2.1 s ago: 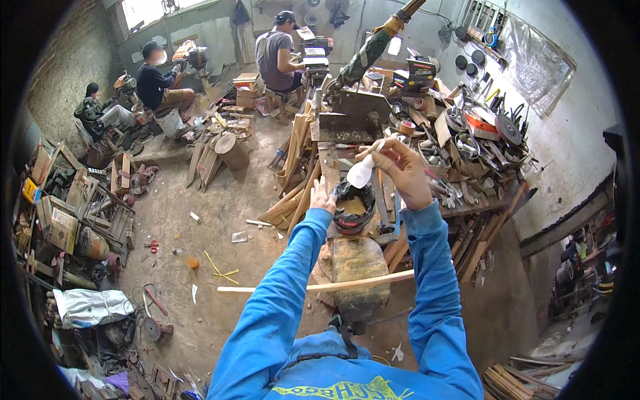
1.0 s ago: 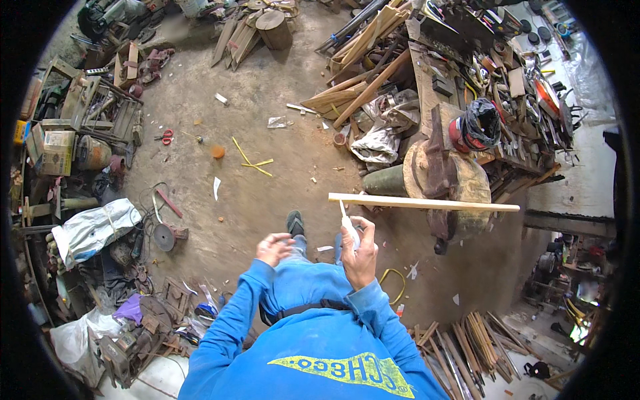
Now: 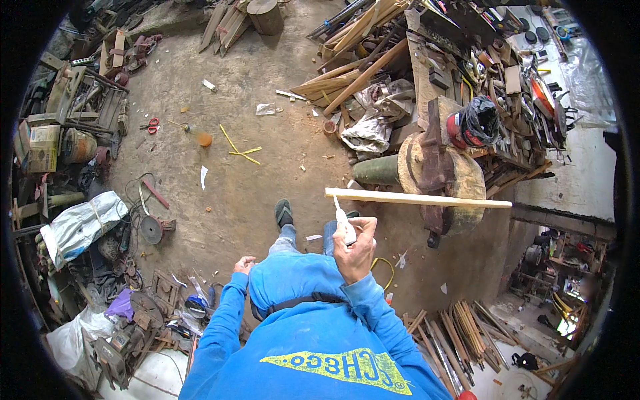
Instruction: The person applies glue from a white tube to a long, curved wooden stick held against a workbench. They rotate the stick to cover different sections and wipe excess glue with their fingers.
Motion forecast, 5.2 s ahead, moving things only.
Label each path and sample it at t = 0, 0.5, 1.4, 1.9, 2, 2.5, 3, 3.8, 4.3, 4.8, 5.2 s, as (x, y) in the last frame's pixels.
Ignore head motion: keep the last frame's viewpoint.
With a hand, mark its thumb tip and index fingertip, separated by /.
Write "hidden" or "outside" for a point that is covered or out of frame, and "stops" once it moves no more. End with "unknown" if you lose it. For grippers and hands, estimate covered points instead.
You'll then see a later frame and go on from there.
white glue bottle: (344, 226) (346, 226) (394, 229) (424, 229) (434, 227) (363, 232) (334, 226) (361, 229) (438, 232) (435, 230) (431, 227)
right hand: (340, 227)/(354, 221) (339, 229)/(354, 222) (390, 229)/(402, 227) (423, 228)/(433, 228) (431, 228)/(442, 228) (355, 236)/(368, 231) (327, 229)/(340, 223) (356, 229)/(368, 225) (437, 233)/(442, 229) (434, 230)/(441, 226) (429, 228)/(436, 225)

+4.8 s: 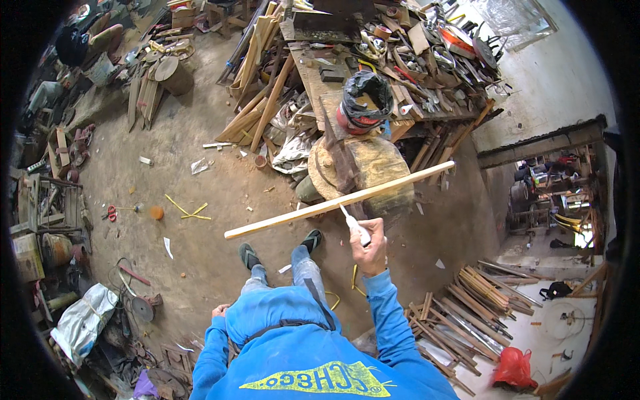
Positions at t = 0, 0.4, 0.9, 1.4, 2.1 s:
white glue bottle: (357, 230) (349, 229) (384, 217) (381, 219) (397, 214)
right hand: (355, 230)/(363, 223) (347, 231)/(355, 224) (381, 218)/(390, 213) (378, 218)/(387, 214) (396, 213)/(403, 210)

